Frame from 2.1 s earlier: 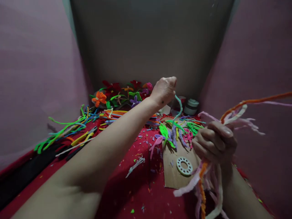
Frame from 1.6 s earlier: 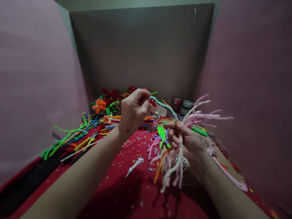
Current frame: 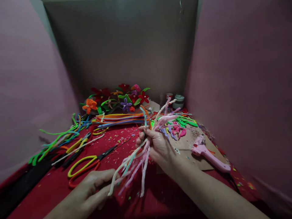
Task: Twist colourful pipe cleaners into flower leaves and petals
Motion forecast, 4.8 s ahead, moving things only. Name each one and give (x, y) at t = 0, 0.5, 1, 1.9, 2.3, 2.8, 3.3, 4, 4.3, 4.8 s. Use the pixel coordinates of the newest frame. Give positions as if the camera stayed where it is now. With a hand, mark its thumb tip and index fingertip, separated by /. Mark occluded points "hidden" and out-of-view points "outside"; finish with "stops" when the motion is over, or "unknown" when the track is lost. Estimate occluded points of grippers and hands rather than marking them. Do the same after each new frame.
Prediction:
light teal pipe cleaner: (136, 153) (142, 159) (141, 155) (98, 126) (55, 127) (53, 132) stops
bunch of mostly pink pipe cleaners: (151, 137) (162, 134) (164, 135) (153, 141) (151, 145) (140, 160) (130, 153) (116, 130) (118, 128) (120, 135)
right hand: (145, 129)/(142, 128) (156, 124)/(156, 124) (159, 124)/(158, 123) (145, 135)/(143, 130) (145, 139)/(142, 136) (126, 150)/(127, 152) (127, 157)/(128, 166) (130, 132)/(128, 132) (132, 130)/(133, 131) (133, 135)/(128, 131)

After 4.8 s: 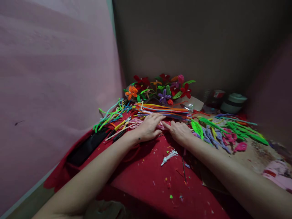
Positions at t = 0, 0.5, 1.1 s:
left hand: (161, 129)/(165, 118) (152, 125)/(147, 123) (153, 118)/(156, 116)
right hand: (170, 128)/(164, 123) (175, 125)/(169, 120) (181, 110)/(177, 110)

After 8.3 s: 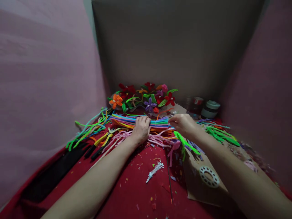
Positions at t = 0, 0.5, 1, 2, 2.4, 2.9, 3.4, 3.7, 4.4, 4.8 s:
orange pipe cleaner: hidden hidden hidden hidden hidden hidden (154, 120) (184, 111) (161, 118) (171, 126)
left hand: (151, 126)/(152, 122) (150, 128)/(151, 128) (149, 127)/(151, 122) (143, 122)/(144, 117) (144, 123)/(146, 118) (147, 126)/(151, 119) (146, 126)/(151, 120) (150, 123)/(151, 116) (159, 118)/(162, 116) (170, 126)/(169, 127)

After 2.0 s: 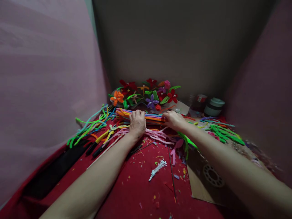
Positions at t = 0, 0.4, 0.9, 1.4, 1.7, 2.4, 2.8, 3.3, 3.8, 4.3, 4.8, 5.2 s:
orange pipe cleaner: hidden hidden hidden (156, 118) (188, 108) (165, 115) (175, 124) (172, 128) (174, 126) (164, 125) (166, 120) (163, 123)
left hand: (145, 119)/(145, 114) (145, 120)/(148, 115) (148, 123)/(153, 116) (148, 124)/(153, 117) (152, 120)/(153, 113) (163, 114)/(165, 112) (174, 123)/(174, 124) (172, 129)/(168, 130) (177, 139)/(177, 142) (171, 132)/(168, 135) (174, 134)/(171, 137) (173, 133)/(170, 137)
right hand: (164, 122)/(163, 119) (166, 118)/(164, 118) (165, 117)/(165, 118) (178, 116)/(177, 117) (222, 106)/(219, 104) (196, 120)/(193, 122) (177, 126)/(172, 131) (176, 128)/(173, 133) (170, 146)/(169, 152) (171, 141)/(173, 140) (170, 144)/(176, 143) (171, 140)/(167, 144)

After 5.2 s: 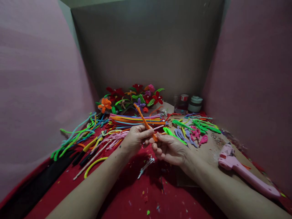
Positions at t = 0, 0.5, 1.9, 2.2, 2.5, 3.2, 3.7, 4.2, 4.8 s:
orange pipe cleaner: (146, 123) (146, 122) (147, 126) (149, 127) (153, 127) (155, 127) (153, 130) (150, 136) (151, 134)
left hand: (155, 131)/(154, 134) (156, 131)/(151, 137) (155, 131)/(149, 138) (156, 132)/(150, 139) (154, 133)/(154, 136) (155, 131)/(154, 130) (154, 135)/(156, 137) (154, 142)/(150, 146) (155, 137)/(155, 138)
right hand: (154, 136)/(151, 141) (151, 139)/(153, 145) (152, 141)/(152, 143) (155, 139)/(156, 142) (156, 138)/(155, 138) (156, 137)/(155, 139) (157, 140)/(157, 142) (157, 144)/(156, 150) (155, 138)/(157, 144)

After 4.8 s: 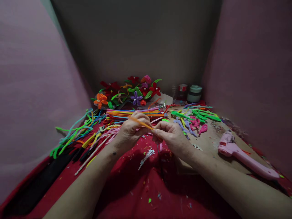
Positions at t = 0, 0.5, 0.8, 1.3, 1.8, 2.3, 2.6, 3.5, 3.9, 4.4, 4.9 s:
orange pipe cleaner: (148, 127) (149, 122) (149, 123) (151, 134) (153, 131) (153, 127) (153, 128) stops
left hand: (152, 129)/(153, 130) (151, 127)/(148, 132) (151, 129)/(149, 134) (151, 133)/(150, 136) (153, 131)/(151, 134) (156, 136)/(154, 130) (153, 139)/(154, 132) (156, 132)/(157, 136) (153, 136)/(153, 139) (154, 127)/(154, 130) (155, 131)/(156, 131)
right hand: (153, 130)/(155, 136) (151, 131)/(152, 138) (153, 131)/(152, 136) (152, 131)/(152, 137) (152, 135)/(155, 138) (153, 129)/(156, 131) (153, 131)/(154, 133) (158, 124)/(157, 127) (158, 125)/(158, 127) (156, 126)/(157, 128) (155, 127)/(157, 131)

